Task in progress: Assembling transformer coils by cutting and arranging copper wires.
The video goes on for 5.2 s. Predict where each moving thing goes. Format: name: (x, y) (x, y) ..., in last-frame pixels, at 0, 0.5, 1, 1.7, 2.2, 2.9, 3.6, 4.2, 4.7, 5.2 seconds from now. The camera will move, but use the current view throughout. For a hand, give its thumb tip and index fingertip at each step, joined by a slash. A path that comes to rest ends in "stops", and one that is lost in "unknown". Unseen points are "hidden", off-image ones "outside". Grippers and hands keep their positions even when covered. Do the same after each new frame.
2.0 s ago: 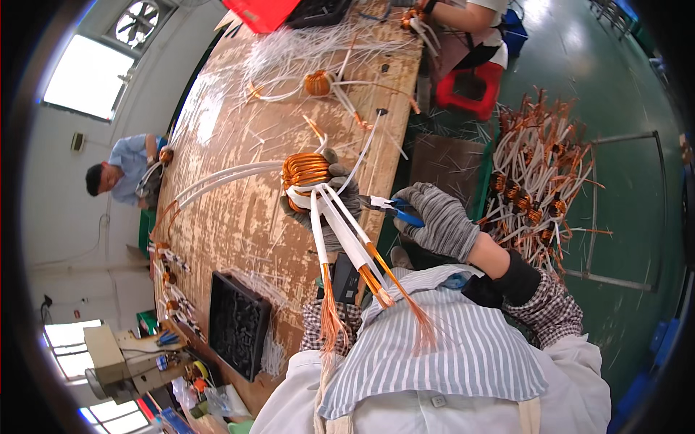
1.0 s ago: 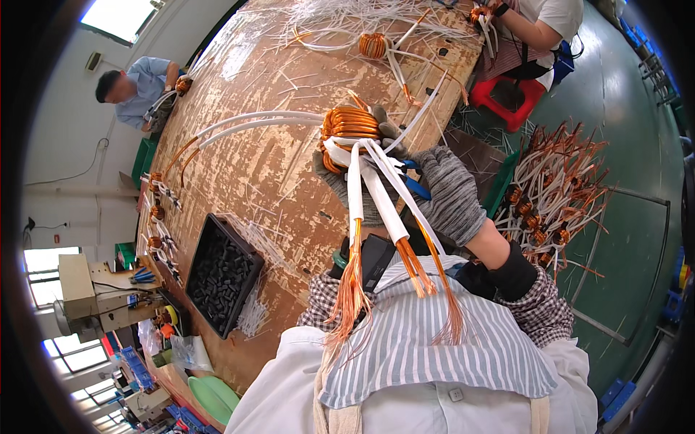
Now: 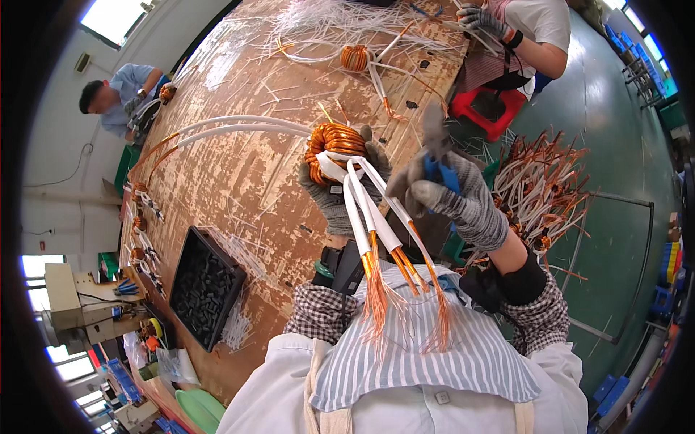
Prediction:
blue-handled wire cutters: (438, 161) (455, 144) (400, 166) (409, 174) (495, 155) (400, 200) (373, 160) (518, 300) (513, 280) (541, 270)
copper coil with white leads: (336, 152) (341, 147) (338, 152) (351, 152) (351, 150) (343, 138) (322, 131) (322, 83) stops
left hand: (299, 167)/(340, 138) (310, 198)/(346, 163) (302, 201)/(317, 165) (317, 164)/(346, 143) (330, 158)/(357, 138) (287, 137)/(337, 124) (296, 103)/(292, 101) (290, 58)/(282, 55) (448, 205)/(453, 191) (493, 237)/(492, 227)
right hand: (421, 190)/(408, 178) (436, 153)/(433, 151) (417, 168)/(423, 137) (417, 178)/(423, 159) (476, 165)/(460, 153) (392, 226)/(386, 198) (379, 170)/(378, 160) (535, 288)/(531, 288) (516, 266)/(514, 271) (541, 264)/(536, 270)

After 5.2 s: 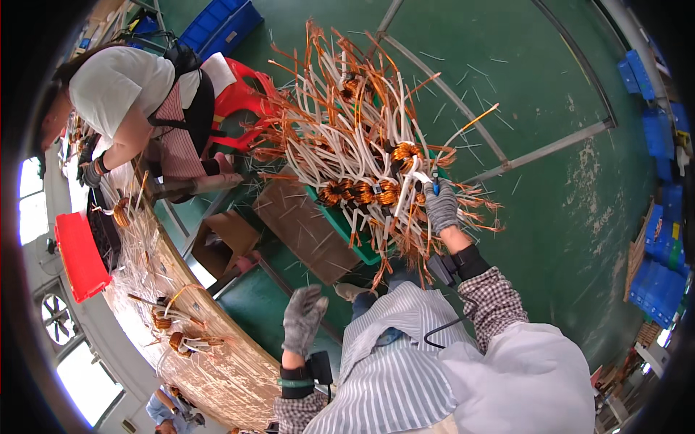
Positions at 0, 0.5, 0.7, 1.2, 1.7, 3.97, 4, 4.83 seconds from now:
blue-handled wire cutters: (435, 184) (414, 313) (381, 363) (422, 397) (263, 427) (223, 380) (210, 378) (223, 394)
copper coil with white leads: (406, 156) (347, 249) (333, 294) (240, 334) hidden (217, 362) (214, 364) (197, 374)
left hand: (325, 302)/(319, 289) (308, 244)/(345, 241) (314, 292)/(339, 276) (224, 381)/(226, 330) unknown
right hand: (426, 183)/(432, 188) (398, 308)/(395, 286) (388, 360)/(365, 346) (396, 401)/(398, 385) (262, 424)/(246, 422) (227, 385)/(220, 371) (226, 386)/(218, 369) (227, 399)/(207, 386)

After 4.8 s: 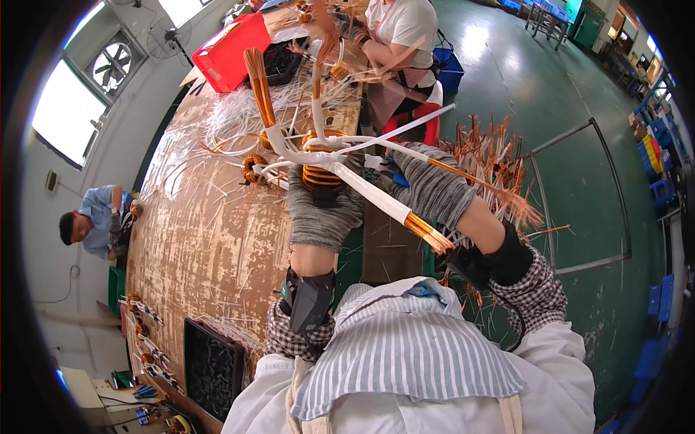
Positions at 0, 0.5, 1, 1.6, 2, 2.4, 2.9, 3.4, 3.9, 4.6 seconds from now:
blue-handled wire cutters: (391, 171) (386, 176) (430, 210) (471, 246) (412, 231) (392, 232) (373, 232) (358, 232) (402, 161) (368, 203)
copper coil with white leads: (324, 163) (333, 167) (308, 168) (313, 158) (329, 196) (316, 241) (304, 288) (356, 267) (348, 272) (325, 283)
left hand: (292, 161)/(331, 148) (301, 167)/(337, 156) (316, 181)/(334, 164) (322, 173)/(324, 156) (350, 196)/(330, 182) (338, 238)/(329, 233) (324, 301)/(302, 277) (363, 231)/(373, 205) (398, 184)/(411, 171) (306, 297)/(329, 260)
right hand: (386, 179)/(391, 153) (388, 189)/(392, 166) (367, 187)/(352, 172) (475, 265)/(473, 257) (400, 220)/(397, 201) (378, 191)/(369, 184) (358, 255)/(351, 249) (366, 244)/(371, 232) (388, 174)/(380, 157) (358, 211)/(351, 197)

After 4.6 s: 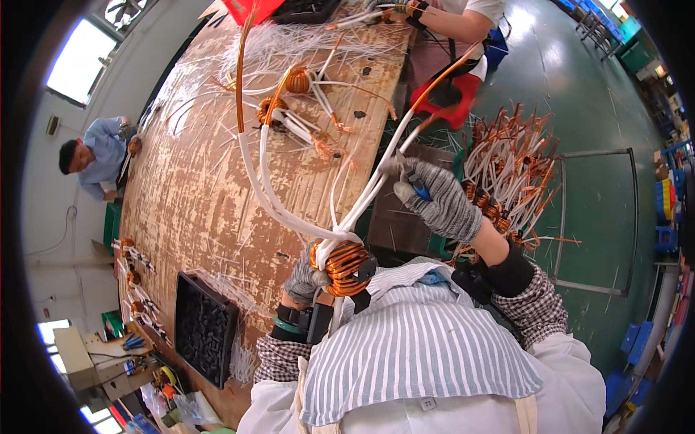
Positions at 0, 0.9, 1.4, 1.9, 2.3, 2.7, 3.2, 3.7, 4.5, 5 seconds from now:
blue-handled wire cutters: (413, 183) (426, 241) (424, 246) (434, 246) (414, 254) (424, 278) (535, 240) (505, 310) (502, 244) (486, 225)
copper coil with white leads: (345, 266) (348, 255) (353, 260) (357, 254) (366, 248) (345, 296) (206, 172) (267, 92) (268, 81) (268, 81)
copper coil with white leads: hidden hidden hidden hidden hidden hidden hidden hidden (493, 232) (479, 241)
left hand: (322, 279)/(349, 233) (372, 283)/(354, 222) (375, 290)/(360, 230) (376, 284)/(361, 226) (382, 270)/(370, 226) (347, 299)/(363, 264) (221, 178)/(212, 162) (243, 113)/(244, 106) (285, 269)/(284, 265) (333, 352)/(318, 353)
right hand: (399, 190)/(392, 171) (424, 244)/(421, 229) (440, 253)/(429, 233) (432, 257)/(433, 248) (393, 258)/(385, 233) (426, 287)/(420, 285) (549, 221)/(540, 223) (518, 289)/(507, 293) (507, 229)/(503, 234) (489, 208)/(485, 216)

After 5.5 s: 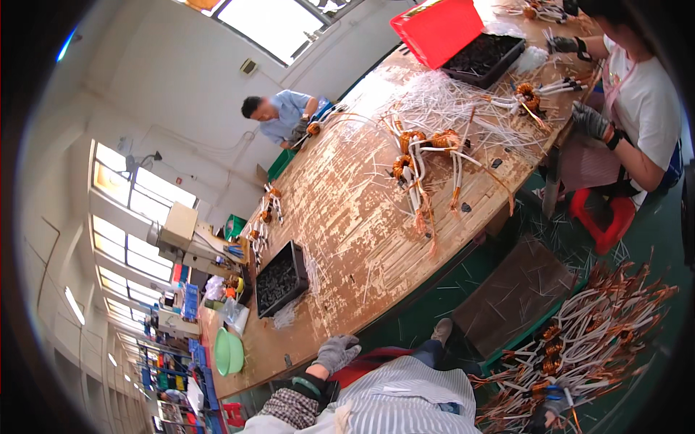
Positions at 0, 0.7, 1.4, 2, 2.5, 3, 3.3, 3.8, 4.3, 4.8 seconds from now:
blue-handled wire cutters: (554, 394) (509, 397) (431, 392) (413, 353) (432, 387) (431, 350) (426, 342) (431, 337) (452, 366) (501, 383)
copper coil with white leads: (540, 388) (479, 385) (389, 303) (367, 315) (391, 304) (393, 310) (392, 307) (395, 307) (394, 276) (356, 219)
left hand: (360, 349)/(355, 341) (485, 359)/(520, 323) (374, 316)/(397, 287) (369, 336)/(386, 297) (386, 317)/(378, 283) (391, 319)/(379, 290) (391, 316)/(377, 287) (395, 319)/(382, 286) (394, 296)/(387, 262) (322, 225)/(351, 212)
right hand: (592, 346)/(586, 341) (550, 334)/(543, 324) (443, 382)/(436, 378) (422, 362)/(411, 339) (417, 384)/(443, 380) (417, 358)/(451, 350) (414, 351)/(447, 342) (421, 344)/(448, 334) (440, 353)/(456, 347) (491, 373)/(503, 362)

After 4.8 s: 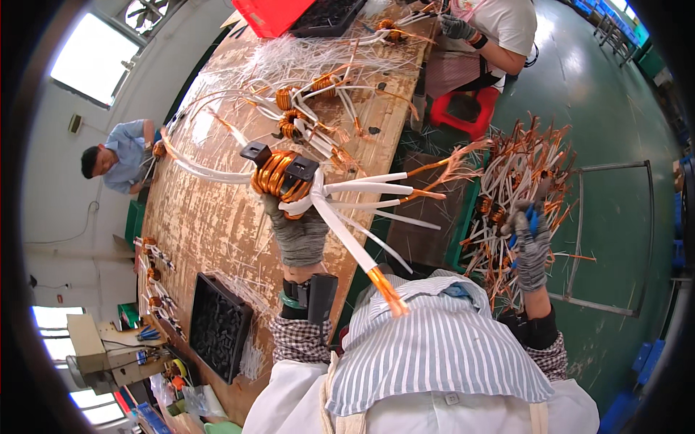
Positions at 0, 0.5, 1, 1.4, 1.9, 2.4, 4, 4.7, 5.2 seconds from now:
blue-handled wire cutters: (533, 215) (416, 277) (406, 198) (451, 265) (486, 175) (467, 188) (463, 201) (429, 172) (430, 177)
copper coil with white leads: (286, 178) (305, 188) (310, 164) (330, 163) (365, 187) (373, 192) (372, 154) (368, 139) (372, 142)
left hand: (259, 197)/(283, 167) (283, 201)/(308, 183) (285, 157)/(317, 142) (301, 154)/(327, 143) (346, 177)/(366, 169) (354, 181)/(375, 181) (349, 131)/(372, 128) (343, 133)/(371, 124) (353, 139)/(375, 127)
right hand: (519, 215)/(519, 203) (420, 283)/(417, 258) (410, 211)/(417, 180) (455, 248)/(471, 210) (500, 169)/(489, 143) (476, 182)/(467, 155) (448, 208)/(463, 184) (422, 188)/(442, 171) (433, 202)/(447, 182)

